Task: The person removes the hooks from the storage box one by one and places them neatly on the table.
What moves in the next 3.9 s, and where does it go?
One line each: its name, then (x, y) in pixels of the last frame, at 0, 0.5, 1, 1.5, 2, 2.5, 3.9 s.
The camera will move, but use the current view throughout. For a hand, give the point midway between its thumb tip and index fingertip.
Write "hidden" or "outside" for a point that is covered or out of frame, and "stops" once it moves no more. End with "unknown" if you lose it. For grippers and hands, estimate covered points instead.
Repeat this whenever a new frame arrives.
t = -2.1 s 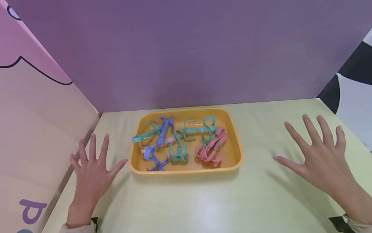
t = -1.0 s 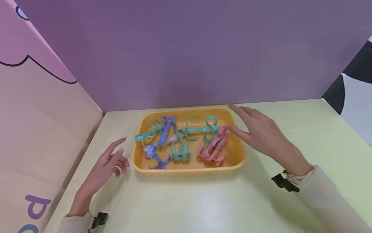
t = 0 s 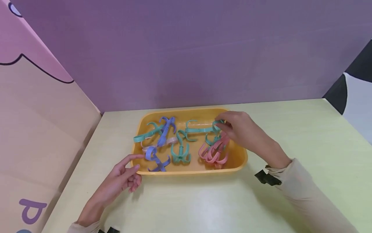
pink four-prong plastic hook: (216, 146) (216, 145) (218, 147) (217, 148) (214, 144) (212, 143) (226, 143)
pink four-prong plastic hook: (217, 155) (217, 155) (217, 155) (217, 155) (212, 153) (212, 152) (217, 144)
right hand: (222, 126) (232, 129) (234, 136) (229, 138) (227, 134) (225, 134) (247, 131)

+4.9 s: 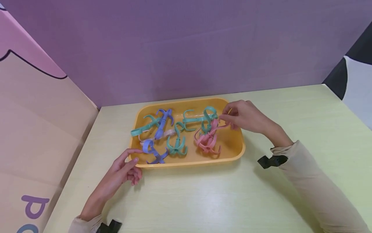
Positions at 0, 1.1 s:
pink four-prong plastic hook: (209, 135) (218, 135)
right hand: (227, 120) (236, 123)

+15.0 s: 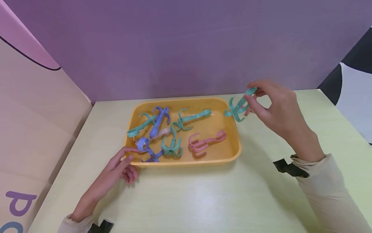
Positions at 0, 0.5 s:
teal four-prong plastic hook: (240, 106) (256, 98)
right hand: (252, 95) (269, 85)

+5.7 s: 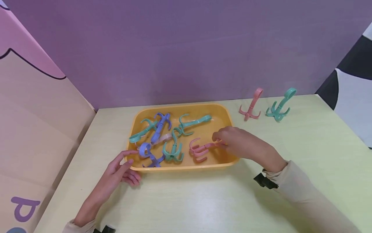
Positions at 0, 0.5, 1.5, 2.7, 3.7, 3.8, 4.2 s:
pink four-prong plastic hook: (206, 148) (207, 150) (203, 153) (234, 124) (280, 100) (281, 99) (290, 97)
right hand: (225, 144) (230, 144) (221, 146) (251, 110) (299, 82) (300, 82) (312, 77)

